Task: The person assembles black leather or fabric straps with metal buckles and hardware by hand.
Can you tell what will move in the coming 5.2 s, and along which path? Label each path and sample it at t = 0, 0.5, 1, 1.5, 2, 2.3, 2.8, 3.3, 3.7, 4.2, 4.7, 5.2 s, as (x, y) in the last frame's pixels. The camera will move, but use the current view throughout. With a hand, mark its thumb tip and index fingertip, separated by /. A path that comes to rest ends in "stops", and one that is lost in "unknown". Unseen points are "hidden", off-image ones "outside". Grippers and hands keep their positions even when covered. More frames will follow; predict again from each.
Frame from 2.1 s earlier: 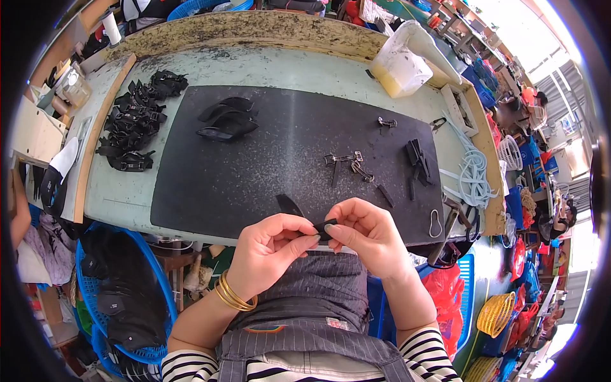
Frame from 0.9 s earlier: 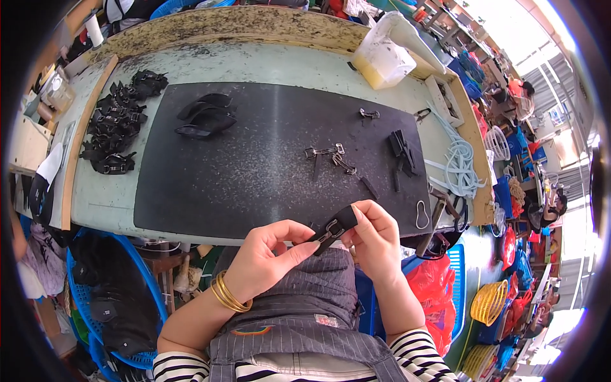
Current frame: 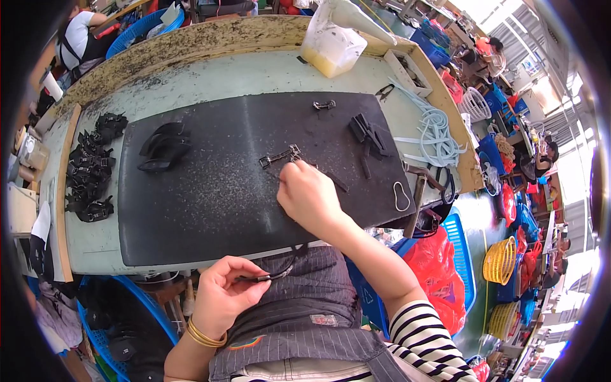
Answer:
black strap with metal buckle: (280, 273) (265, 249) (263, 228) (265, 222) (273, 216) (277, 224) (275, 239) (276, 246) (268, 240) (288, 249) (226, 219) (67, 188)
thin black strip: (275, 176) (268, 231) (259, 249) (260, 248) (263, 248) (275, 243) hidden hidden hidden hidden hidden hidden
left hand: (263, 284)/(257, 272) (253, 244)/(246, 229) (259, 247)/(253, 233) (264, 244)/(257, 230) (272, 240)/(264, 226) (280, 246)/(273, 227) (279, 255)/(276, 239) (269, 260)/(270, 246) (278, 243)/(273, 231) (285, 257)/(280, 240) (201, 208)/(195, 199) (67, 190)/(64, 190)
right hand: (288, 184)/(290, 178) (282, 243)/(284, 236) (281, 263)/(276, 257) (287, 260)/(279, 250) (288, 250)/(282, 249) (297, 242)/(296, 233) (297, 246)/(295, 236) (294, 236)/(290, 227) (292, 242)/(289, 231) (298, 239)/(293, 235) (251, 236)/(247, 229) (217, 235)/(217, 233)

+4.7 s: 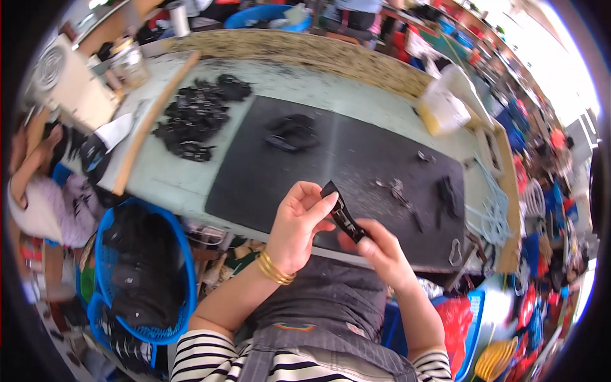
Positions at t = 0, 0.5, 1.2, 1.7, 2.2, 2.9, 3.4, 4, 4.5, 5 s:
black strap with metal buckle: (344, 216) (161, 117) hidden hidden hidden hidden hidden hidden hidden hidden
thin black strip: (417, 222) (417, 222) (404, 236) (395, 236) (401, 231) (399, 224) (437, 236) (389, 202) (352, 198) (324, 198)
metal buckle: (386, 183) (386, 183) (386, 183) (386, 183) (386, 183) (386, 183) (386, 183) (368, 170) (347, 192) (311, 181)
left hand: (331, 198)/(326, 189) (161, 118)/(157, 117) (398, 235)/(404, 228) (398, 236)/(401, 229) (403, 232)/(404, 225) (403, 228)/(406, 221) (391, 219)/(396, 199) (364, 170)/(364, 163) (342, 197)/(343, 189) (308, 186)/(309, 178)
right hand: (356, 237)/(352, 231) (321, 226)/(317, 224) (412, 239)/(415, 232) (404, 240)/(407, 234) (409, 238)/(413, 234) (406, 234)/(408, 229) (444, 236)/(446, 233) (403, 212)/(409, 205) (359, 207)/(361, 197) (327, 199)/(325, 189)

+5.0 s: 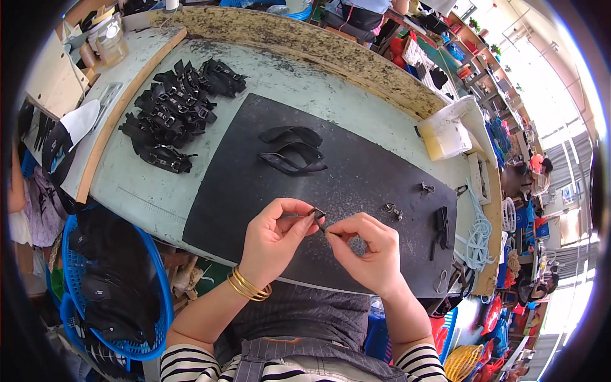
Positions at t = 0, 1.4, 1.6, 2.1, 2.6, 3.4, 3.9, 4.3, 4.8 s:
wide black strap piece: (291, 166) (370, 280) (375, 272) (375, 264) (367, 278) (366, 272) (376, 285) (380, 293) (363, 271)
metal buckle: (316, 216) (361, 279) (363, 281) (372, 290) hidden hidden hidden (380, 295) (360, 280)
left hand: (311, 220)/(311, 210) (352, 275)/(359, 266) (360, 281)/(363, 273) (365, 298)/(369, 287) (365, 296)/(368, 283) (377, 286)/(377, 275) (381, 296)/(378, 281) (374, 304)/(373, 291) (349, 294)/(349, 284)
right hand: (333, 239)/(334, 229) (386, 288)/(384, 280) (388, 287)/(376, 281) (394, 262)/(392, 255) (390, 282)/(384, 274) (392, 295)/(400, 286) (392, 287)/(394, 284) (394, 295)/(397, 291) (390, 268)/(396, 258)

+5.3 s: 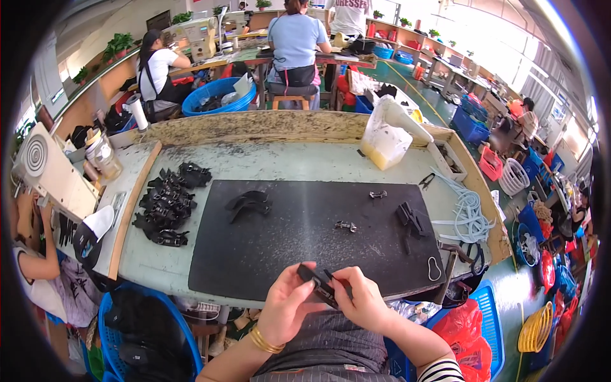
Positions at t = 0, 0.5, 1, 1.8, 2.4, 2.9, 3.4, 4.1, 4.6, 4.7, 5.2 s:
wide black strap piece: (320, 284) (328, 277) (332, 276) (322, 287) (328, 292) (321, 292) (330, 290) (131, 197) hidden hidden hidden
short black strip: (330, 275) (334, 291) (330, 287) hidden hidden hidden hidden hidden hidden hidden hidden
metal buckle: (377, 195) (377, 195) (377, 195) (377, 195) (377, 195) (377, 195) (377, 195) (377, 195) (360, 209) (346, 226) (345, 235)
thin black strip: (406, 244) (406, 244) (406, 244) (406, 244) (406, 244) (406, 244) (406, 244) (406, 244) (406, 244) (406, 244) (381, 252)
left hand: (311, 285)/(313, 266) (317, 286)/(316, 278) (323, 289)/(320, 279) (326, 293)/(325, 281) (324, 300)/(324, 294) (332, 295)/(331, 287) (329, 299)/(326, 283) (132, 194)/(127, 197) (281, 227)/(286, 214) (318, 245)/(330, 232) (371, 264)/(371, 260)
right hand: (333, 286)/(337, 276) (343, 300)/(344, 296) (336, 299)/(333, 291) (340, 291)/(340, 284) (344, 286)/(340, 279) (340, 297)/(338, 291) (340, 289)/(337, 283) (306, 257)/(307, 251) (371, 231)/(364, 209) (359, 248)/(351, 226) (383, 263)/(385, 254)

